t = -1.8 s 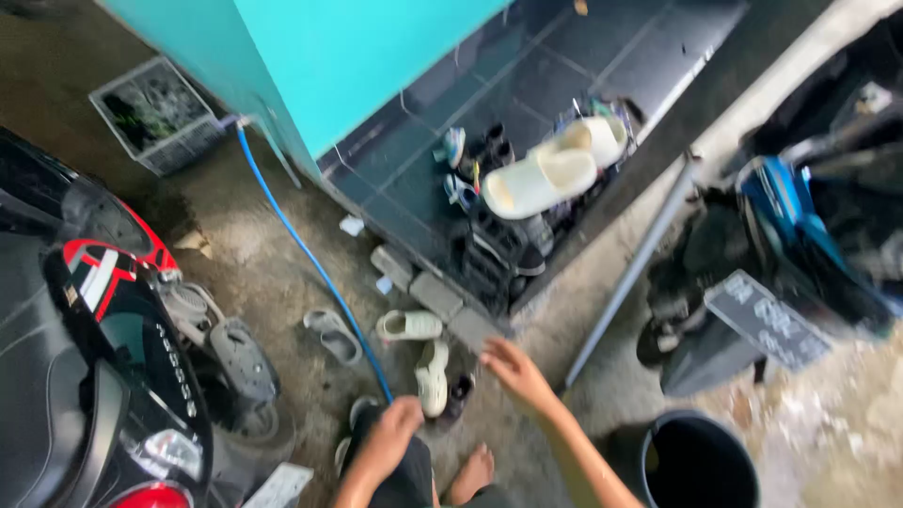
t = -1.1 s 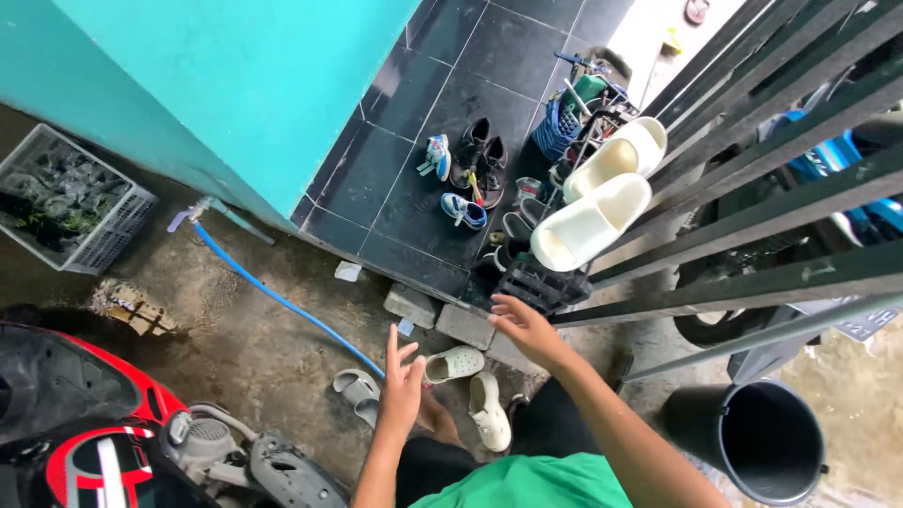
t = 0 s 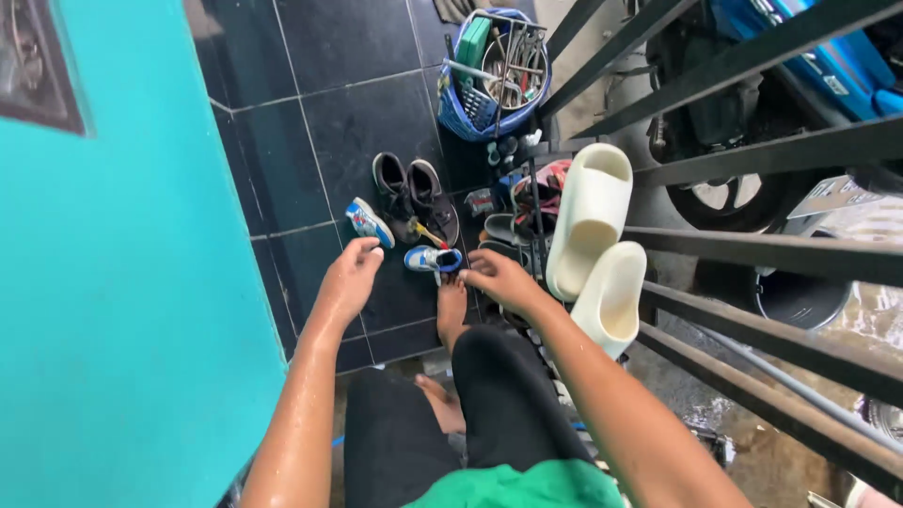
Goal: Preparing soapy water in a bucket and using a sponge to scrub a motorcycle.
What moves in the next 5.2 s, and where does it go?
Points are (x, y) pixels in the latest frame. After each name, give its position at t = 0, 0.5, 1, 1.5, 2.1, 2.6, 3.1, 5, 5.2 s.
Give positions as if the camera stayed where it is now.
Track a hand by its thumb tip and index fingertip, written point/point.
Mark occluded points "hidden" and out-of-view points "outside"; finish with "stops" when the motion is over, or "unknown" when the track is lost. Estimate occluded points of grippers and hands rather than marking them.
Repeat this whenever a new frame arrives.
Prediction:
red-tipped wooden paintbrush: (429, 236) (429, 236) (438, 289) (438, 278) (422, 262) (437, 216) (413, 218) (358, 354) (460, 471)
blue soap bottle: hidden hidden hidden hidden hidden (457, 193) (428, 223) (330, 397) outside
pink spray bottle with white trigger: hidden (487, 145) (487, 145) (487, 145) (487, 145) (487, 145) (487, 145) outside outside
left hand: (381, 257)/(377, 247) (411, 266)/(410, 261) (421, 279)/(430, 267) (422, 278)/(420, 269) (420, 252)/(425, 250) (450, 215)/(441, 187) (440, 232)/(433, 213) (321, 418)/(354, 409) outside
right hand: (465, 275)/(466, 258) (480, 290)/(484, 279) (471, 175)/(478, 162) (496, 163)/(500, 158) (498, 194)/(512, 178) (458, 195)/(469, 190) (477, 154)/(488, 168) outside outside

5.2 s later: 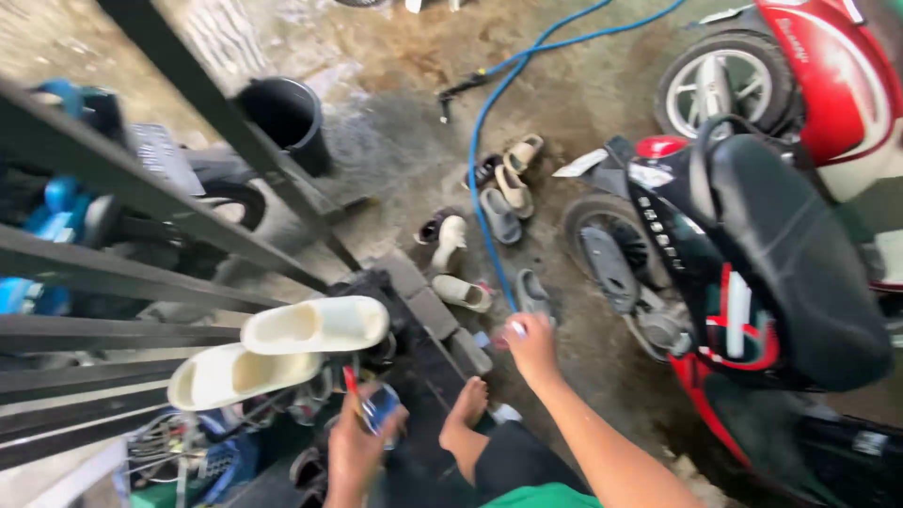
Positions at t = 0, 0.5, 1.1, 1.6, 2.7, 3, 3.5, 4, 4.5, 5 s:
red-tipped wooden paintbrush: (354, 399) (334, 156) (316, 78) (268, 11) outside outside (141, 5) (170, 63) (150, 45) (164, 53)
blue soap bottle: (378, 411) (355, 164) (340, 82) (288, 9) outside outside outside (210, 10) stops
pink spray bottle with white trigger: (508, 334) (467, 137) (417, 60) (324, 7) (278, 98) stops
left hand: (399, 416)/(374, 391) (372, 170)/(349, 155) (345, 72)/(325, 79) outside/(272, 12) outside outside outside/(156, 1) (176, 55)/(181, 58) (156, 37)/(163, 41) (169, 46)/(175, 48)
right hand: (507, 330)/(510, 324) (473, 168)/(477, 164) (420, 77)/(421, 79) (337, 32)/(338, 34) outside outside outside (217, 6)/(223, 1) (218, 3)/outside (215, 2)/outside

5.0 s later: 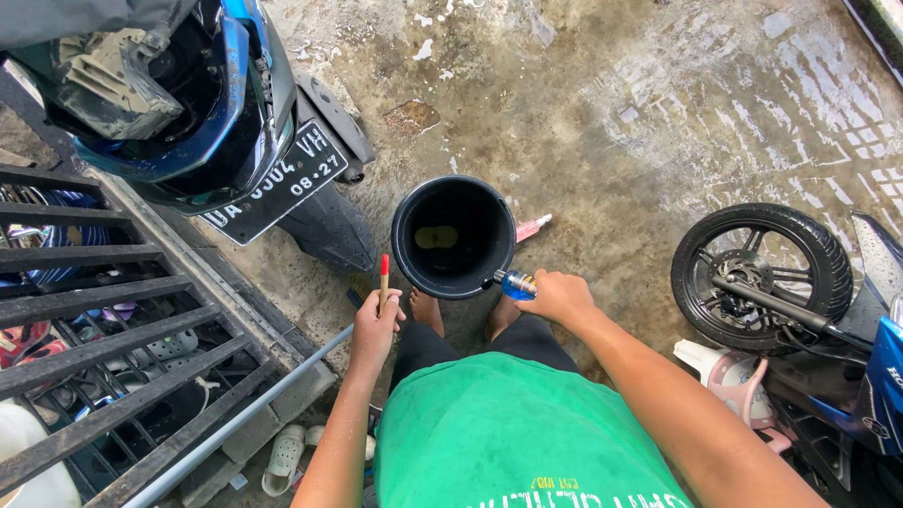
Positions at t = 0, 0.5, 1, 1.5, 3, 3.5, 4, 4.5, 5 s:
red-tipped wooden paintbrush: (384, 289) (387, 286) (391, 282) (421, 287) (526, 243) (548, 274) (556, 275) (513, 258) (478, 261)
blue soap bottle: (519, 285) (520, 286) (519, 285) (517, 277) (540, 329) (549, 296) (545, 285) stops
black spray gun on blue hose: (550, 432) (550, 432) (550, 432) (550, 432) (550, 432) (550, 432) (550, 432) (541, 431) (490, 415)
left hand: (395, 298)/(402, 297) (398, 294)/(405, 294) (400, 291)/(408, 291) (434, 293)/(426, 303) (539, 250)/(537, 262) (542, 269)/(546, 276) (558, 272)/(556, 280) (510, 255)/(505, 262) (474, 259)/(471, 255)
right hand: (521, 307)/(543, 288) (523, 308)/(545, 289) (519, 307)/(543, 290) (505, 295)/(535, 284) (535, 319)/(557, 315) (551, 289)/(566, 290) (543, 343)/(549, 342) (537, 346)/(541, 346) (544, 336)/(544, 340)

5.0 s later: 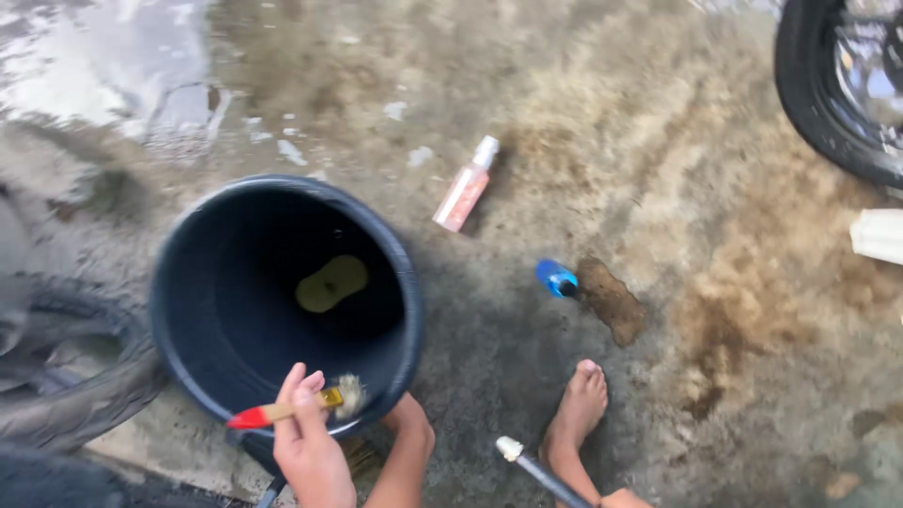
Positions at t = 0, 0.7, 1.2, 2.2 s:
red-tipped wooden paintbrush: (296, 406) (242, 433) (253, 409) (263, 318)
black spray gun on blue hose: (571, 492) (495, 363) (499, 357) (488, 358)
left hand: (301, 393)/(307, 370) (258, 443)/(249, 416) (267, 439)/(259, 411) (222, 407)/(232, 401)
right hand: (586, 370)/(589, 370) (339, 422)/(369, 429) (332, 418)/(361, 426) (288, 488)/(327, 482)

